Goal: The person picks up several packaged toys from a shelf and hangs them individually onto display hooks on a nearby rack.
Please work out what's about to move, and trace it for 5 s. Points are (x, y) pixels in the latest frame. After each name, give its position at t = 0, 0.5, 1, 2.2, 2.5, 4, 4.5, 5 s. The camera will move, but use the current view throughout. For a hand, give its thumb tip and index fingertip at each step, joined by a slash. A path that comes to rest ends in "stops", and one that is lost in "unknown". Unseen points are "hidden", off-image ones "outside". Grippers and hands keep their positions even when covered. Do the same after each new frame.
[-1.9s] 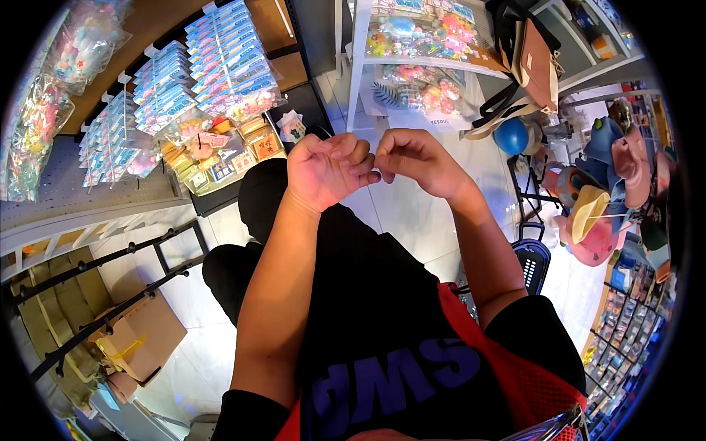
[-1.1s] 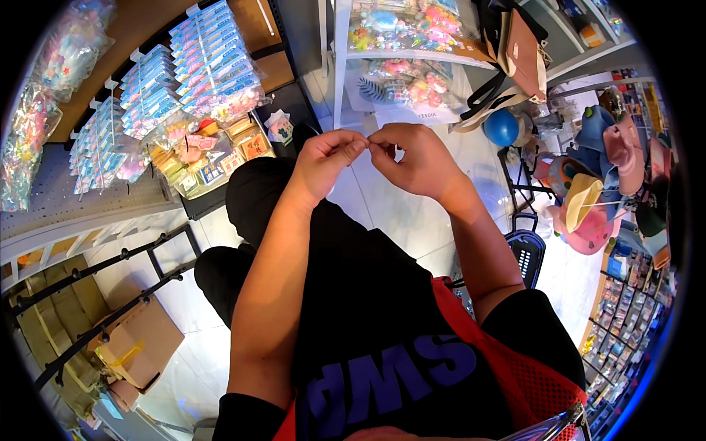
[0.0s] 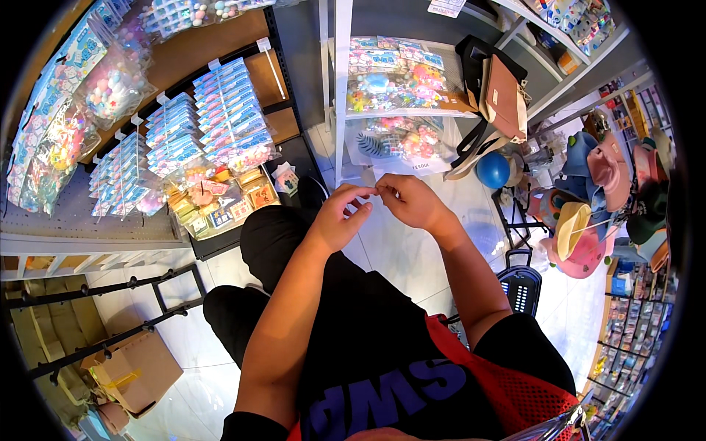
stack of toy packets with blue header cards: (375, 75) (375, 75) (375, 75) (375, 75) (368, 83) (353, 176) (357, 184) (358, 179)
left hand: (369, 208)/(375, 191) (369, 207)/(374, 194) (348, 190)/(359, 177) (341, 178)/(351, 175) (343, 178)/(351, 175) (348, 176)/(365, 173) (357, 189)/(363, 178) (361, 192)/(362, 180)
right hand: (384, 197)/(383, 194) (383, 201)/(377, 195) (387, 217)/(382, 213) (374, 143)/(373, 122) (373, 119)/(355, 77) (363, 229)/(349, 196) (382, 185)/(390, 154) (416, 119)/(411, 65)

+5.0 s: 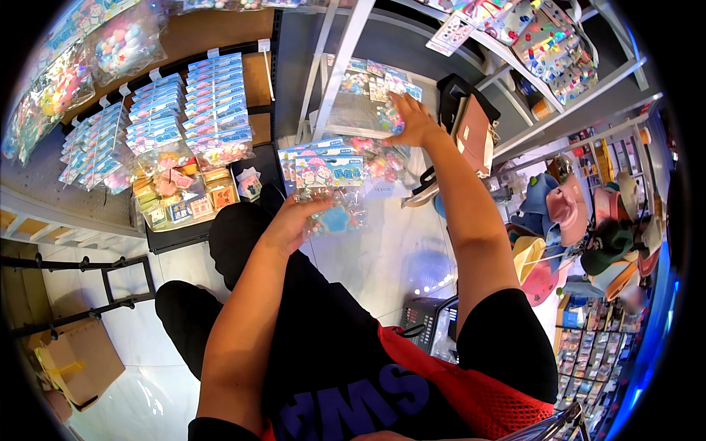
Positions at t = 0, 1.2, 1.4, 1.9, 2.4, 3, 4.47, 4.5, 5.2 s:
stack of toy packets with blue header cards: (328, 190) (319, 184) (323, 194) (344, 206) (317, 207) (295, 210) (177, 361) (176, 362) (186, 373)
left hand: (328, 203)/(329, 192) (296, 172)/(328, 172) (321, 189)/(326, 182) (341, 224)/(342, 205) (330, 235)/(344, 218) (316, 242)/(326, 213) (234, 362)/(219, 332) (233, 365)/(218, 335) (239, 381)/(232, 356)
right hand: (388, 143)/(393, 93) (347, 223)/(335, 192) (334, 244)/(328, 203) (371, 200)/(394, 186) (353, 214)/(356, 184) (334, 218)/(342, 203) (208, 357)/(175, 328) (206, 356)/(175, 330) (202, 386)/(160, 360)

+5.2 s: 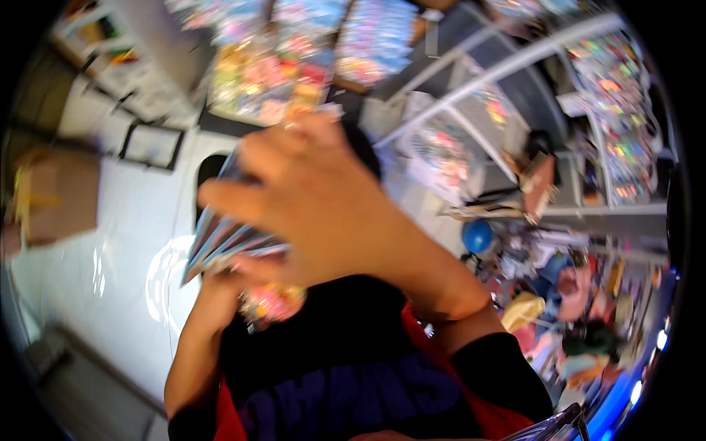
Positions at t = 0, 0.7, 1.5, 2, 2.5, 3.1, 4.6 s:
stack of toy packets with blue header cards: (237, 237) (259, 162) (304, 130) (352, 56) (194, 16) (191, 14) (160, 20)
yellow donut toy packet: hidden (495, 97) (369, 197) (501, 124) hidden hidden hidden
pink toy packet: hidden hidden hidden (401, 134) (167, 36) (168, 26) outside
left hand: (257, 283)/(260, 254) (266, 212)/(273, 185) (342, 202)/(341, 175) (380, 105)/(390, 83) (204, 38)/(222, 15) (193, 35)/(216, 19) (185, 25)/(216, 16)
right hand: (251, 261)/(224, 201) (489, 102)/(498, 102) (392, 172)/(401, 153) (519, 126)/(551, 125) unknown

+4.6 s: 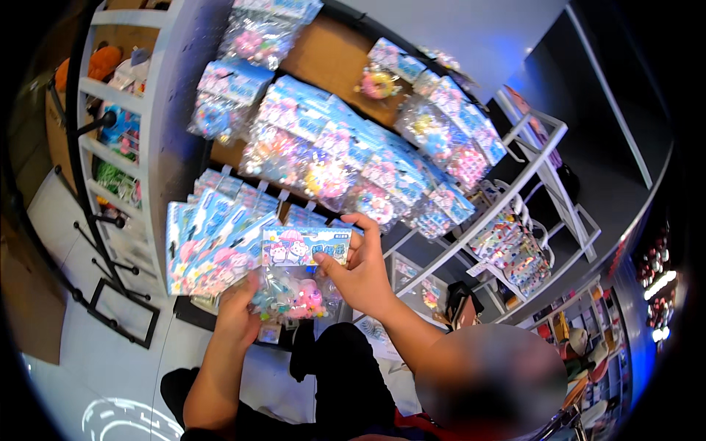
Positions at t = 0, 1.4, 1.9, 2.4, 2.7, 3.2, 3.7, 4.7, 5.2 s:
stack of toy packets with blue header cards: (218, 251) (222, 253) (231, 256) (237, 270) (235, 270) (238, 268) (233, 271) (233, 262) (241, 262)
pink toy packet: (300, 273) (391, 73) (384, 67) (379, 75) (379, 75) (379, 75) hidden hidden hidden
blue toy packet with beads: hidden (265, 274) (268, 283) (284, 287) (330, 232) (414, 88) (388, 85) (376, 77) (376, 77)
light blue toy packet: hidden hidden hidden hidden (273, 291) (274, 287) (267, 291) (262, 286) (295, 289)
left hand: (249, 272)/(265, 266) (239, 273)/(256, 269) (246, 278)/(259, 273) (270, 299)/(281, 282) (253, 283)/(281, 277) (251, 281)/(277, 276) (245, 283)/(269, 276) (257, 283)/(268, 274) (261, 292)/(271, 285)
right hand: (319, 255)/(340, 217) (385, 94)/(409, 67) (369, 80)/(394, 62) (294, 284)/(297, 239) (350, 218)/(387, 173) (429, 78)/(447, 68) (397, 97)/(424, 65) (285, 281)/(290, 249) (315, 277)/(324, 249)

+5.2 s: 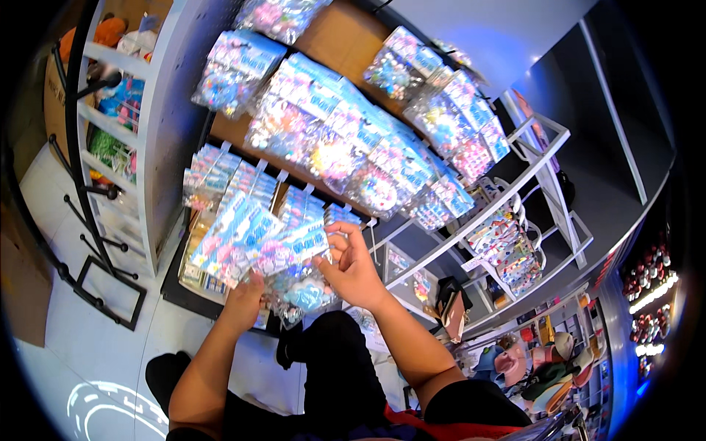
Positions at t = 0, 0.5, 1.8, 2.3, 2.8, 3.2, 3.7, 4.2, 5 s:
stack of toy packets with blue header cards: (237, 243) (250, 251) (239, 247) (245, 235) (248, 235) (248, 235) (267, 247) (299, 204) (418, 84)
light blue toy packet: (298, 270) (427, 87) (395, 50) (395, 50) (395, 50) hidden hidden hidden hidden
pastel toy packet with beads: hidden (278, 260) (265, 259) (352, 161) (427, 78) (404, 66) (400, 57) stops
left hand: (257, 274)/(266, 268) (263, 273)/(268, 269) (252, 267)/(251, 259) (251, 259)/(257, 258) (250, 254)/(263, 254) (249, 254)/(260, 254) (264, 262)/(261, 253) (271, 270)/(266, 240) (254, 258)/(260, 247)
right hand: (316, 260)/(326, 231) (449, 101)/(464, 72) (346, 94)/(360, 88) (389, 152)/(402, 128) (461, 80)/(464, 70) (420, 83)/(447, 60) (378, 70)/(401, 55) (334, 199)/(340, 166) (453, 88)/(458, 76)

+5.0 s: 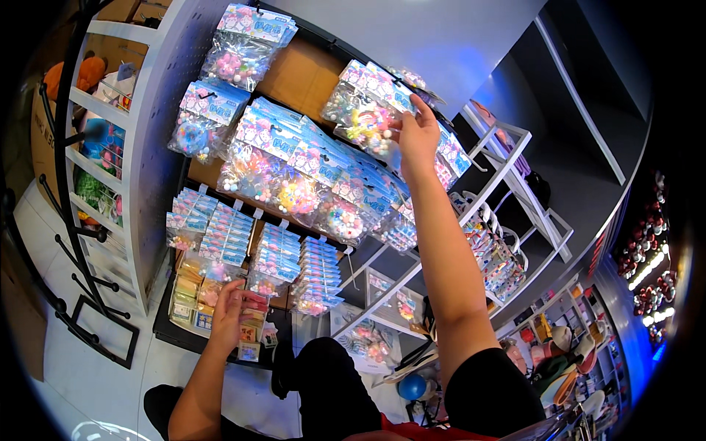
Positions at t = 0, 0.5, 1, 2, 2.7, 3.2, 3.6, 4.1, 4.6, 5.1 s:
stack of toy packets with blue header cards: (373, 112) (346, 92) (358, 100) (358, 100) (358, 100) (358, 100) (358, 100) (358, 100) hidden hidden
pink and yellow donut toy packet: (405, 304) (405, 304) (400, 303) (395, 301) (370, 296) (392, 322) (355, 366) (336, 181) (339, 117) (341, 92)
toy packet with multicolored beads: (378, 288) (378, 288) (378, 288) (378, 288) hidden hidden hidden (203, 334) (181, 341) (182, 340)
left hand: (236, 291)/(241, 281) (242, 297)/(248, 291) (263, 313)/(263, 310) (337, 334)/(350, 338) (308, 333)/(324, 335) (316, 340)/(321, 336) (357, 373)/(354, 362) (222, 354)/(226, 342) (180, 353)/(187, 342) (186, 351)/(197, 350)
right hand: (407, 111)/(412, 98) (342, 106)/(372, 84) (345, 245)/(346, 233) (385, 306)/(400, 302) (371, 289)/(378, 296) (398, 322)/(409, 312) (365, 366)/(368, 344) (383, 171)/(395, 160) (380, 102)/(384, 97) (330, 108)/(361, 86)

